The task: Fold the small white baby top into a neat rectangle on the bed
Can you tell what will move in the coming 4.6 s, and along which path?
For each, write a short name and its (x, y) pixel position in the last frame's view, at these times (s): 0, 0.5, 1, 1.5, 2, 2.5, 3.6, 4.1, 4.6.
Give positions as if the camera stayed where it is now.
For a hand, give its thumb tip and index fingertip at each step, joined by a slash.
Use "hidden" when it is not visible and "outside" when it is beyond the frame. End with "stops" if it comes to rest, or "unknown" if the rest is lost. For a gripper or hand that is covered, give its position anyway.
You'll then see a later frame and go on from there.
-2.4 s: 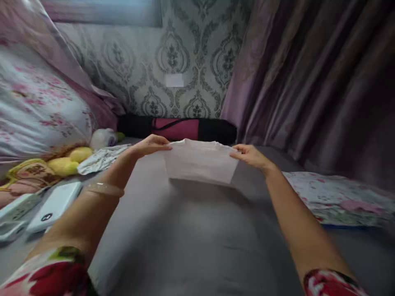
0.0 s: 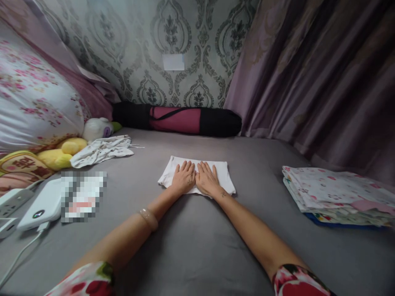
left hand: (195, 173)/(194, 166) (192, 169)/(190, 161) (191, 170)/(189, 162) (184, 168)/(182, 162) (177, 168)/(175, 160) (173, 166)/(175, 160) (172, 165)/(175, 161) (163, 161)/(169, 159) (162, 160)/(168, 159)
right hand: (197, 173)/(198, 165) (201, 171)/(203, 163) (202, 172)/(203, 163) (205, 172)/(208, 163) (214, 170)/(218, 163) (210, 170)/(213, 163) (190, 170)/(195, 162) (182, 166)/(188, 160) (178, 167)/(184, 161)

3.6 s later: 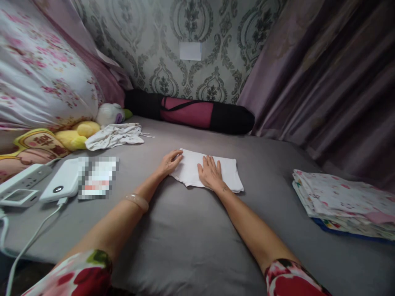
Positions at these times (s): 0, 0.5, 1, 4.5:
plain white folded garment: (206, 171) (206, 170) (207, 170) (285, 172)
left hand: (182, 157)/(184, 153) (174, 152)/(178, 151) (172, 151)/(177, 151) (277, 145)/(263, 132)
right hand: (200, 164)/(204, 156) (192, 158)/(197, 154) (188, 159)/(193, 154) (350, 187)/(341, 172)

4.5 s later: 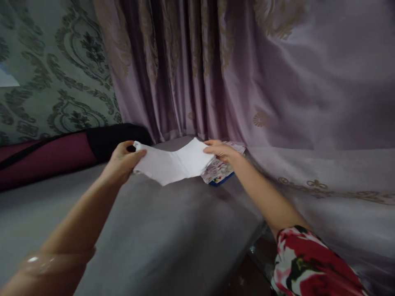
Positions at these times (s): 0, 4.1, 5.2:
plain white folded garment: (173, 164) (216, 154) (216, 154)
white printed baby top with ties: hidden outside (70, 214)
left hand: (145, 150)/(135, 143) outside (37, 208)/(49, 203)
right hand: (204, 152)/(199, 145) (135, 162)/(136, 161) (89, 181)/(96, 180)

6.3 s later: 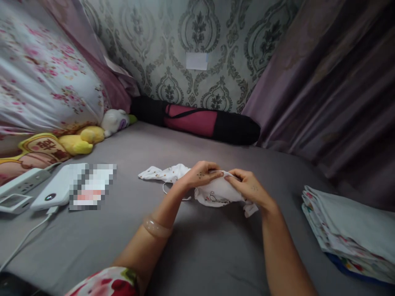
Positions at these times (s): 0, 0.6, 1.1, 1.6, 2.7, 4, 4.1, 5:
white printed baby top with ties: (210, 187) (211, 182) (215, 182) (217, 185) (223, 169) (221, 165) (223, 175) (228, 173)
left hand: (223, 174)/(220, 178) (191, 168)/(190, 166) (190, 160)/(188, 161) (200, 168)/(200, 170) (192, 133)/(187, 136) (198, 126)/(196, 127) unknown
right hand: (226, 176)/(223, 177) (240, 169)/(239, 173) (250, 170)/(246, 171) (245, 171)/(242, 173) (278, 147)/(269, 147) (269, 143)/(264, 145) (269, 142)/(265, 144) (267, 170)/(260, 169)

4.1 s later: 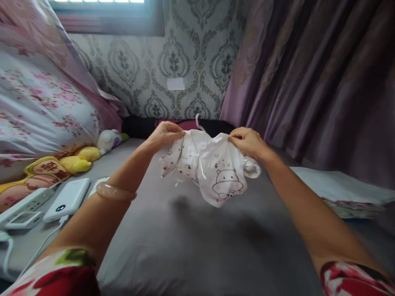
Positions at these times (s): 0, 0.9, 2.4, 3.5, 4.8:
white printed baby top with ties: (207, 163) (206, 155) (201, 202) (201, 179) (199, 177)
right hand: (232, 133)/(230, 135) (229, 147)/(228, 150) (222, 166)/(222, 171) (215, 159)/(215, 160) (242, 182)/(243, 182)

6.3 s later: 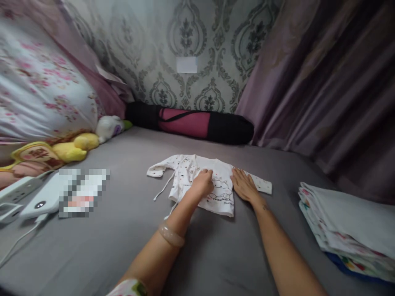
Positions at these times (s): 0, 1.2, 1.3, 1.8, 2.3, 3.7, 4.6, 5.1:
left hand: (209, 181)/(214, 175) (154, 165)/(157, 163) (153, 161)/(159, 158) (145, 162)/(148, 156) unknown
right hand: (232, 176)/(232, 169) (172, 163)/(172, 160) (169, 167)/(170, 161) (177, 161)/(172, 160) (176, 163)/(177, 157) (194, 195)/(196, 189) (206, 178)/(204, 179) (199, 184)/(196, 184)

